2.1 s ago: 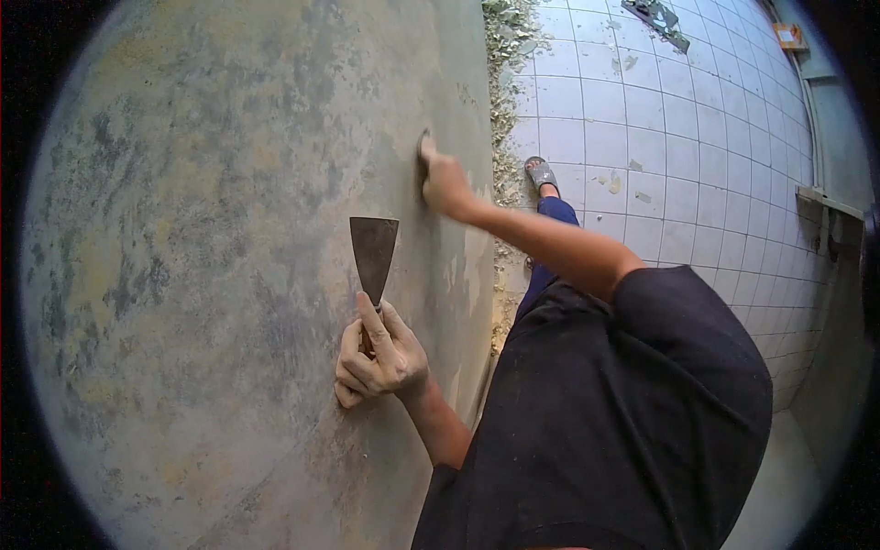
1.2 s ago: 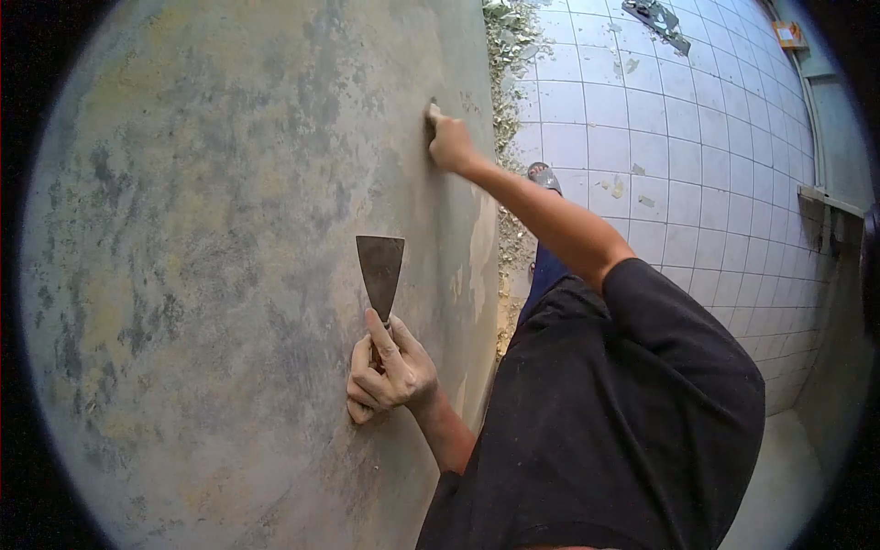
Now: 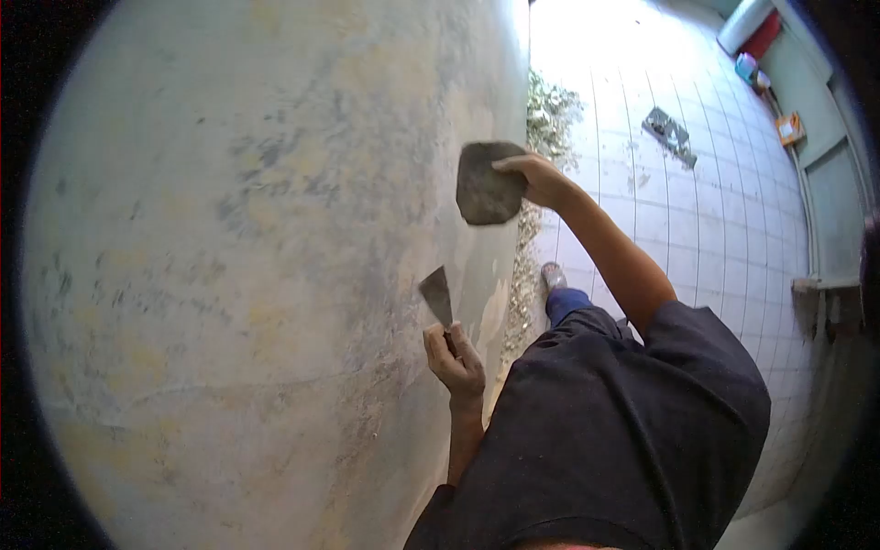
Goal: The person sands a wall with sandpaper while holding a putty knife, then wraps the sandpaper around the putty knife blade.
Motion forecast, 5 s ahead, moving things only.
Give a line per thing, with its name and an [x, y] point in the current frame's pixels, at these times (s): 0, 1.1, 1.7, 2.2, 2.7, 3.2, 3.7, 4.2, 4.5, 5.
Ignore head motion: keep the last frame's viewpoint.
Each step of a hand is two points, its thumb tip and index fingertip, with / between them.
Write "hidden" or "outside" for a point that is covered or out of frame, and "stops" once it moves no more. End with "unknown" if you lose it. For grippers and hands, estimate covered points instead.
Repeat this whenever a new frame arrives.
metal putty knife: [444, 315] [524, 254] [617, 353] [628, 369] [553, 286] [505, 222] [478, 216] [476, 213] stops
dark sandpaper sheet: [490, 183] [546, 233] [655, 304] [665, 320] [605, 267] [575, 245] [525, 246] [515, 245] [513, 238] [513, 233]
left hand: [455, 326]/[457, 333] [561, 235]/[534, 240] [641, 323]/[644, 340] [644, 336]/[651, 357] [581, 270]/[577, 287] [552, 249]/[545, 257] [484, 238]/[489, 255] [474, 213]/[472, 223] [469, 208]/[473, 221] [467, 209]/[472, 221]
right hand: [497, 164]/[482, 156] [580, 241]/[522, 227] [641, 284]/[632, 277] [658, 306]/[650, 302] [580, 251]/[572, 246] [507, 217]/[507, 225] [475, 215]/[487, 224] [474, 214]/[487, 218] [473, 210]/[484, 214] [472, 208]/[480, 210]

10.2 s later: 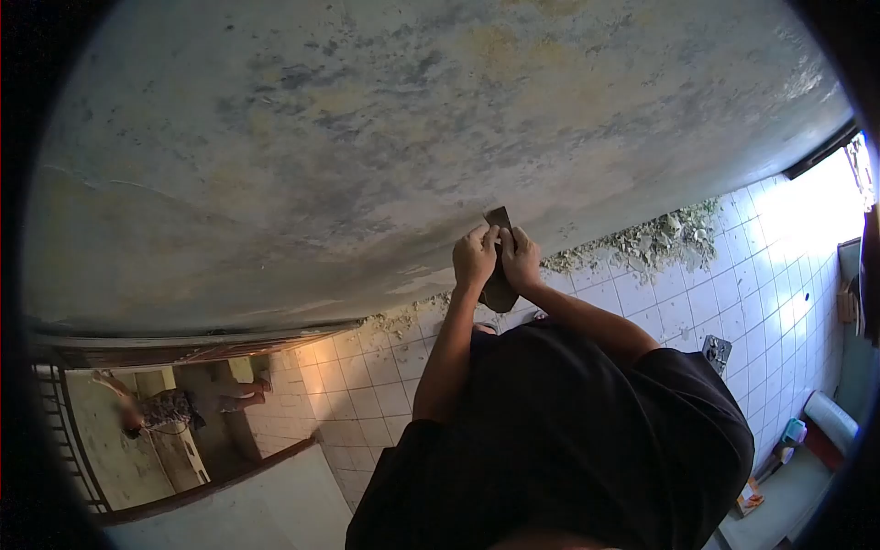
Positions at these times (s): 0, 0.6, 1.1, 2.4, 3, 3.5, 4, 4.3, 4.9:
metal putty knife: [503, 230] [501, 229] [501, 233] [535, 244] [537, 330] [560, 421] [606, 343] [605, 256] [538, 215]
dark sandpaper sheet: [499, 282] [497, 282] [500, 285] [523, 279] [531, 354] [560, 425] [591, 360] [584, 272] [555, 235]
left hand: [495, 222]/[491, 235] [494, 226]/[488, 239] [494, 225]/[490, 239] [502, 250]/[501, 262] [505, 341]/[501, 344] [542, 413]/[535, 408] [560, 344]/[555, 337] [547, 247]/[552, 247] [507, 202]/[536, 203]
right hand: [505, 229]/[509, 237] [503, 232]/[509, 239] [504, 231]/[507, 237] [542, 268]/[535, 243] [555, 350]/[539, 327] [576, 436]/[574, 424] [621, 354]/[610, 337] [624, 264]/[615, 249] [557, 218]/[554, 217]

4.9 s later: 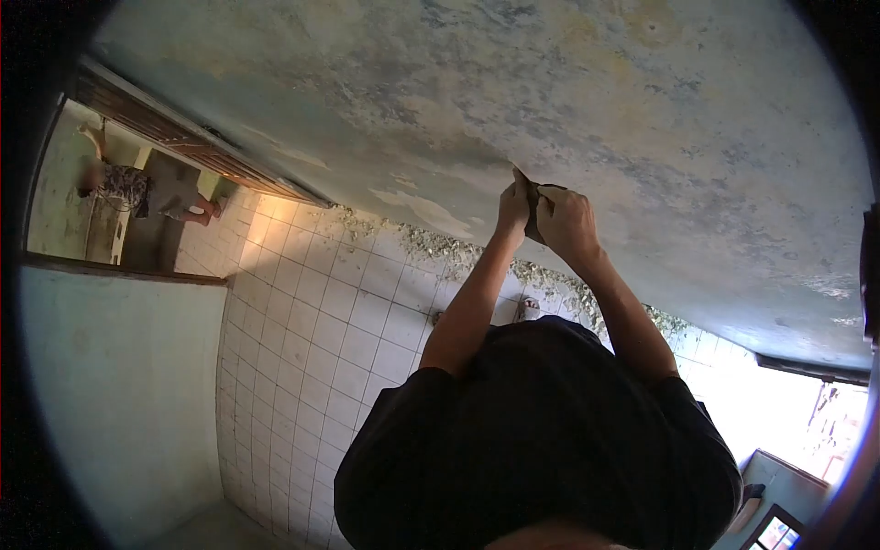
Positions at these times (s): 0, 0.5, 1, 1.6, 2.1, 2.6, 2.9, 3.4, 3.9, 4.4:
metal putty knife: [532, 194] [529, 188] [534, 187] [524, 183] [520, 183] [524, 182] [526, 178] [522, 179] stops
dark sandpaper sheet: [535, 223] [531, 221] [532, 228] [525, 236] [521, 241] [520, 241] [522, 241] [520, 242] [518, 243] [512, 242]
left hand: [516, 169]/[538, 188] [515, 171]/[537, 181] [523, 170]/[538, 191] [518, 174]/[532, 200] [527, 185]/[527, 200] [522, 172]/[532, 199] [523, 172]/[532, 196] [520, 172]/[531, 199] [523, 173]/[530, 199] [514, 169]/[529, 196]
right hand: [545, 201]/[543, 201] [540, 187]/[536, 185] [546, 190]/[542, 190] [535, 190]/[534, 196] [531, 191]/[529, 194] [537, 192]/[533, 197] [537, 187]/[533, 193] [534, 188]/[532, 193] [533, 188]/[531, 193] [526, 188]/[528, 193]

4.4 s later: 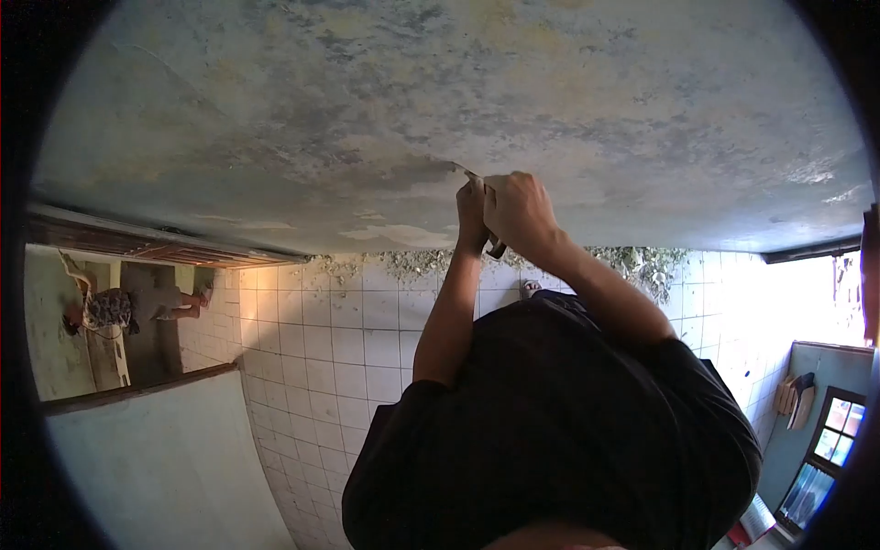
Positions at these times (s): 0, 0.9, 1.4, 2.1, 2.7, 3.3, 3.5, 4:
dark sandpaper sheet: [494, 243] [489, 246] [479, 242] [484, 246] [485, 250] [478, 254] stops
left hand: [471, 171]/[495, 192] [481, 179]/[497, 195] [465, 166]/[481, 194] [469, 173]/[474, 189] [481, 179]/[473, 184] [476, 188]/[468, 187] [476, 191]/[469, 188] [478, 195]/[469, 194]
right hand: [490, 190]/[493, 194] [487, 193]/[492, 199] [489, 201]/[493, 201] [485, 193]/[487, 197] [485, 189]/[487, 191] [475, 196]/[480, 201] [475, 198]/[478, 199] [476, 204]/[478, 201]

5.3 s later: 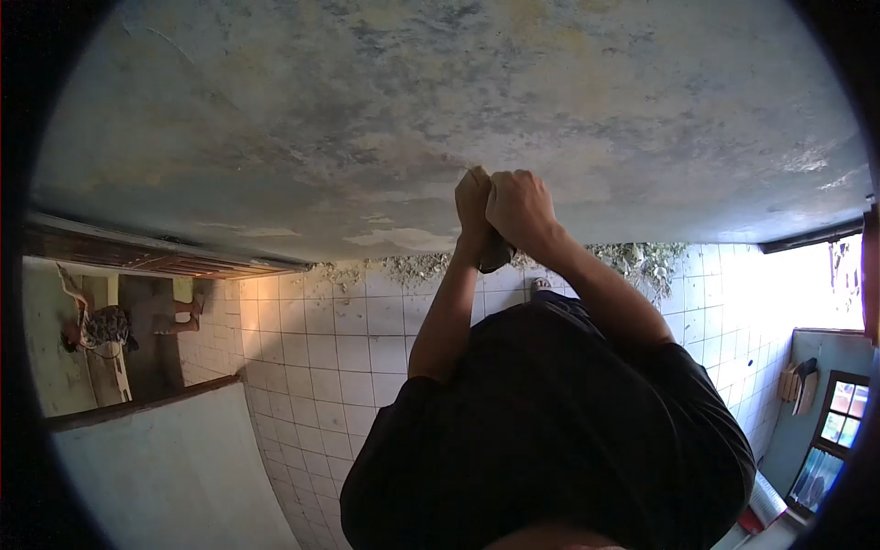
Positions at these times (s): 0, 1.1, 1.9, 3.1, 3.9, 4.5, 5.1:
dark sandpaper sheet: [495, 249] [488, 253] [482, 258] [478, 253] [475, 258] stops
left hand: [495, 180]/[484, 179] [490, 199]/[484, 198] [489, 196]/[480, 192] [487, 201]/[478, 198] [484, 202]/[476, 199] stops
right hand: [498, 185]/[501, 193] [492, 196]/[493, 200] [492, 195]/[492, 199] [489, 202]/[490, 206] [488, 197]/[489, 204] stops

